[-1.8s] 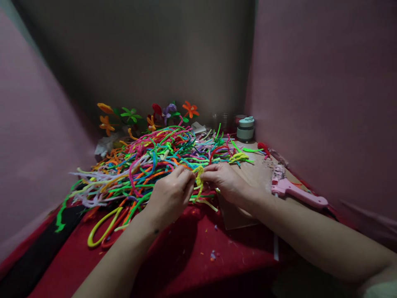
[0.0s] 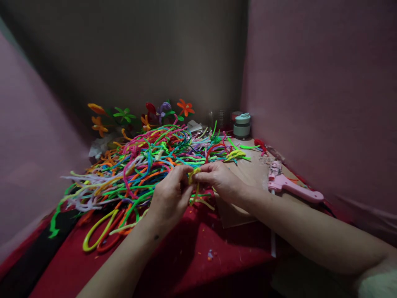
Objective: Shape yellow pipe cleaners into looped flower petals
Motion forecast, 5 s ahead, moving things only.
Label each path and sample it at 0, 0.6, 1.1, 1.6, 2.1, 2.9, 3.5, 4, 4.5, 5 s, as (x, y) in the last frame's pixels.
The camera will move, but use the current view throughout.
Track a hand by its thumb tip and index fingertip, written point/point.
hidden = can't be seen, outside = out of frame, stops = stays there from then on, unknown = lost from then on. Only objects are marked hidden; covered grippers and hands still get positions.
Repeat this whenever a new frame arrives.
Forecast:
yellow pipe cleaner petal: (194, 175) (196, 177) (198, 178) (195, 179) (196, 177) (199, 177) (189, 168) stops
left hand: (191, 183)/(193, 173) (198, 186)/(200, 175) (198, 193)/(201, 176) (194, 197)/(201, 189) (195, 183)/(197, 184) (198, 183)/(195, 193) (189, 174)/(187, 180) (192, 176)/(190, 181) (196, 178)/(194, 179) (194, 177)/(193, 178)
right hand: (194, 179)/(195, 184) (194, 173)/(193, 176) (195, 173)/(197, 176) (195, 167)/(194, 173) (193, 168)/(195, 174) (197, 165)/(201, 174) (191, 182)/(194, 181) (194, 169)/(198, 169) (192, 175)/(196, 177) (192, 172)/(198, 183)

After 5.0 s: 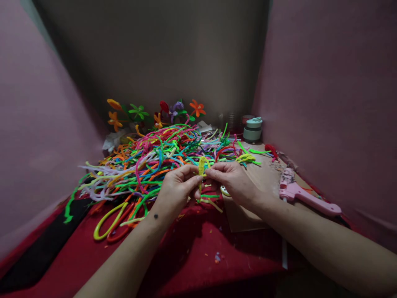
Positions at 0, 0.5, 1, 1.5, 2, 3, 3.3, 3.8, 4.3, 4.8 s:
yellow pipe cleaner petal: (202, 168) (208, 175) (208, 177) (209, 175) (203, 167) (201, 185) (204, 179) (206, 183) (203, 177) (206, 168)
left hand: (206, 177)/(205, 177) (210, 181)/(208, 183) (204, 183)/(205, 188) (210, 182)/(208, 183) (209, 177)/(205, 182) (201, 178)/(202, 182) (205, 176)/(204, 178) (203, 177)/(202, 180) (204, 177)/(205, 183) (204, 169)/(203, 172)
right hand: (205, 171)/(209, 183) (208, 167)/(210, 173) (207, 167)/(212, 173) (207, 169)/(211, 175) (207, 169)/(205, 176) (203, 189)/(206, 197) (203, 184)/(208, 192) (202, 189)/(208, 196) (203, 188)/(208, 194) (206, 178)/(210, 181)

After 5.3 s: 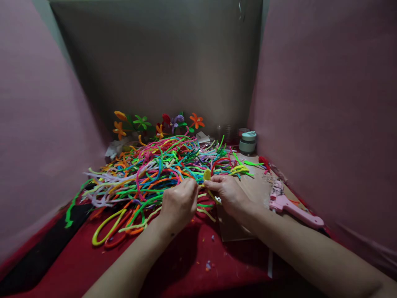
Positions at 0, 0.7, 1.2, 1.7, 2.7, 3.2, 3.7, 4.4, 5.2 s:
yellow pipe cleaner petal: (207, 177) (213, 174) (212, 176) (213, 174) (205, 181) (202, 188) (204, 187) (210, 179) (210, 177)
left hand: (198, 189)/(196, 194) (215, 187)/(214, 189) (219, 192)/(212, 198) (197, 192)/(192, 200) (204, 186)/(201, 183) (206, 184)/(200, 191) (206, 187)/(203, 191) (211, 190)/(204, 195) (211, 189)/(209, 189)
right hand: (201, 184)/(207, 188) (208, 179)/(208, 181) (208, 181)/(209, 185) (209, 177)/(210, 182) (203, 187)/(210, 196) (201, 199)/(207, 202) (200, 200)/(208, 204) (206, 184)/(214, 190) (209, 186)/(215, 188)

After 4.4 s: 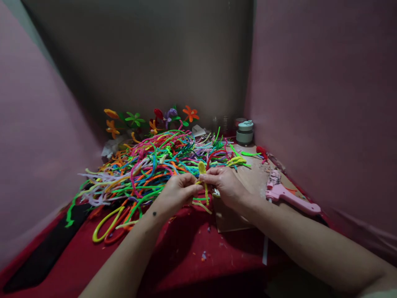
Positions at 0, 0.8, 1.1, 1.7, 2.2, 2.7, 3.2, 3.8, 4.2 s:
left hand: (203, 184)/(197, 189) (204, 183)/(202, 183) (202, 184)/(198, 185) (195, 183)/(198, 183) (198, 180)/(198, 183) (199, 186)/(197, 193) (193, 180)/(195, 178) (200, 186)/(197, 199) (191, 186)/(192, 190)
right hand: (198, 178)/(206, 183) (201, 180)/(207, 181) (201, 179)/(203, 181) (199, 181)/(201, 184) (196, 179)/(198, 181) (199, 180)/(198, 184) (198, 175)/(200, 176) (198, 179)/(199, 181) (200, 179)/(201, 180)

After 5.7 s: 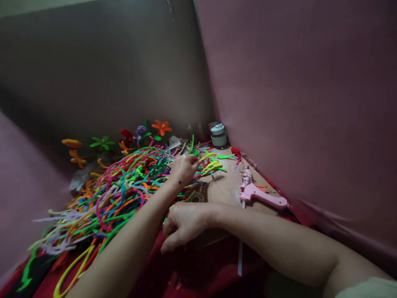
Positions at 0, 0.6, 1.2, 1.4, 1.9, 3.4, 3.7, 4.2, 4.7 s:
long yellow pipe cleaner: hidden hidden hidden hidden (120, 168) (111, 149) (92, 135) (139, 178) (153, 193)
left hand: (200, 161)/(199, 165) (167, 168)/(169, 168) (111, 188)/(110, 180) (131, 192)/(130, 181) (137, 201)/(138, 187) (117, 179)/(113, 166) (141, 167)/(141, 164) (109, 183)/(123, 176) (98, 194)/(113, 185)
right hand: (161, 251)/(175, 248) (162, 227)/(173, 233) (164, 190)/(175, 202) (172, 165)/(178, 179) (127, 163)/(123, 165) (108, 156)/(117, 156) (91, 138)/(96, 139) (152, 170)/(154, 170) (178, 165)/(183, 162)

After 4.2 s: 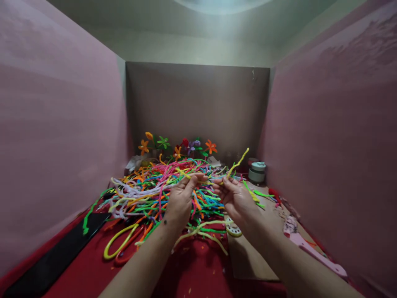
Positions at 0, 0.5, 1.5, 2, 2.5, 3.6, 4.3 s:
long yellow pipe cleaner: (214, 180) (217, 198) (207, 195) (207, 196) (209, 197) (232, 233) (246, 241)
left hand: (199, 176)/(204, 175) (188, 180)/(194, 178) (165, 177)/(173, 177) (157, 178)/(163, 179) (155, 179)/(162, 182) (191, 188)/(195, 182) (196, 193)/(197, 195)
right hand: (221, 179)/(224, 179) (236, 183)/(242, 182) (243, 175)/(248, 179) (246, 177)/(251, 181) (248, 178)/(250, 179) (204, 210)/(210, 215) (213, 218)/(216, 221)

